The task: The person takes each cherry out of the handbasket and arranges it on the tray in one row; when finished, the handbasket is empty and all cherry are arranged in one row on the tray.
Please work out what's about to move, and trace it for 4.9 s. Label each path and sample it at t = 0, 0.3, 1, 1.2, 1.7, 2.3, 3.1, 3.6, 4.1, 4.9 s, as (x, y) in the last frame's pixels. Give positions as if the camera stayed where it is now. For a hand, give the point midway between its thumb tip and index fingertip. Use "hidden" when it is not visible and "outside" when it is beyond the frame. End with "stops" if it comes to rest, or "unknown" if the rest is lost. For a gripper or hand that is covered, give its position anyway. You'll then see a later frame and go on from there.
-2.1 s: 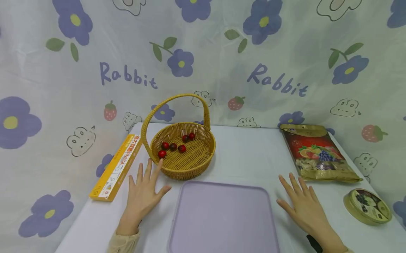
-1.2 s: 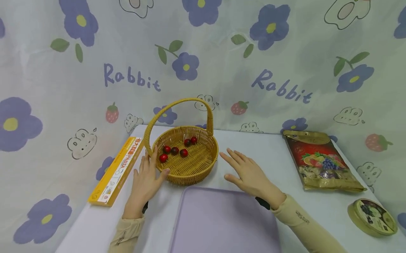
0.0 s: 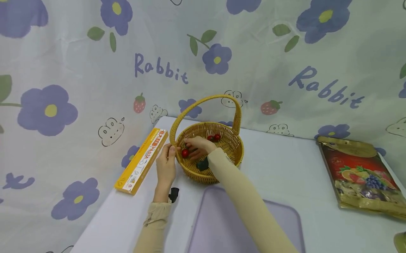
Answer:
red cherry: (185, 153) (183, 152) (195, 141) (200, 142) (215, 189) (219, 197) stops
right hand: (180, 144) (175, 148) (189, 139) (194, 143) (207, 191) (212, 201) (212, 198) (207, 202) (211, 164) (205, 126)

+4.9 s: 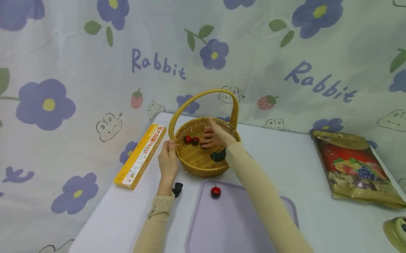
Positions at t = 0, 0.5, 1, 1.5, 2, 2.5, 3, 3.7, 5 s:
red cherry: (195, 141) (195, 141) (185, 139) (192, 132) (215, 125) (232, 167) (235, 191) (227, 193) (225, 194)
right hand: (203, 122) (196, 124) (180, 132) (188, 129) (212, 122) (226, 166) (229, 194) (221, 197) (240, 154)

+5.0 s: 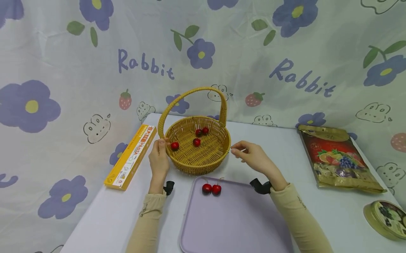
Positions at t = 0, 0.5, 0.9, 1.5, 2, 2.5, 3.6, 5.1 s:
red cherry: (174, 146) (174, 146) (174, 146) (174, 146) (171, 140) (178, 127) (229, 168) (222, 198)
right hand: (228, 150) (207, 116) (190, 123) (174, 133) (166, 139) (176, 125) (227, 166) (219, 197)

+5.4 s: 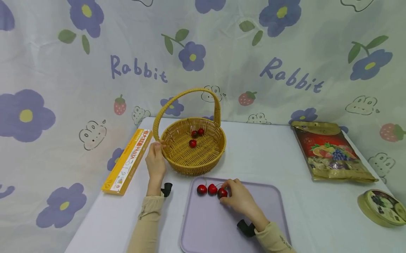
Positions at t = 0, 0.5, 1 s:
red cherry: (222, 193) (216, 187) (219, 194)
right hand: (218, 198) (216, 193) (218, 184)

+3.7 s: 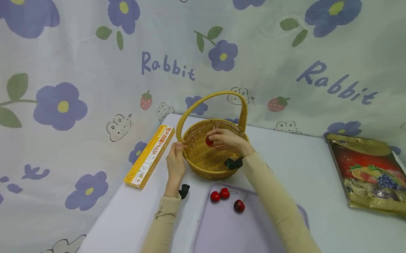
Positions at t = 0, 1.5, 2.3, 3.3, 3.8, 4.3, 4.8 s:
red cherry: (210, 141) (253, 207) (251, 208) stops
right hand: (204, 138) (248, 209) (245, 204) (237, 141) (228, 115) (220, 122) (219, 127)

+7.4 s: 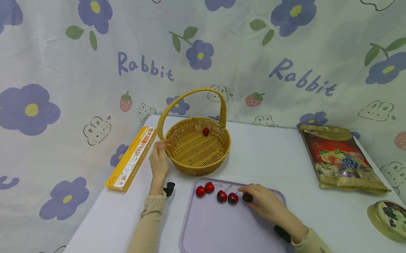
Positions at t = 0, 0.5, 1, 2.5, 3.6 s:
red cherry: (206, 131) (206, 131) (206, 131) hidden (198, 126)
right hand: (241, 200) (238, 202) (237, 204) (209, 113) (206, 125)

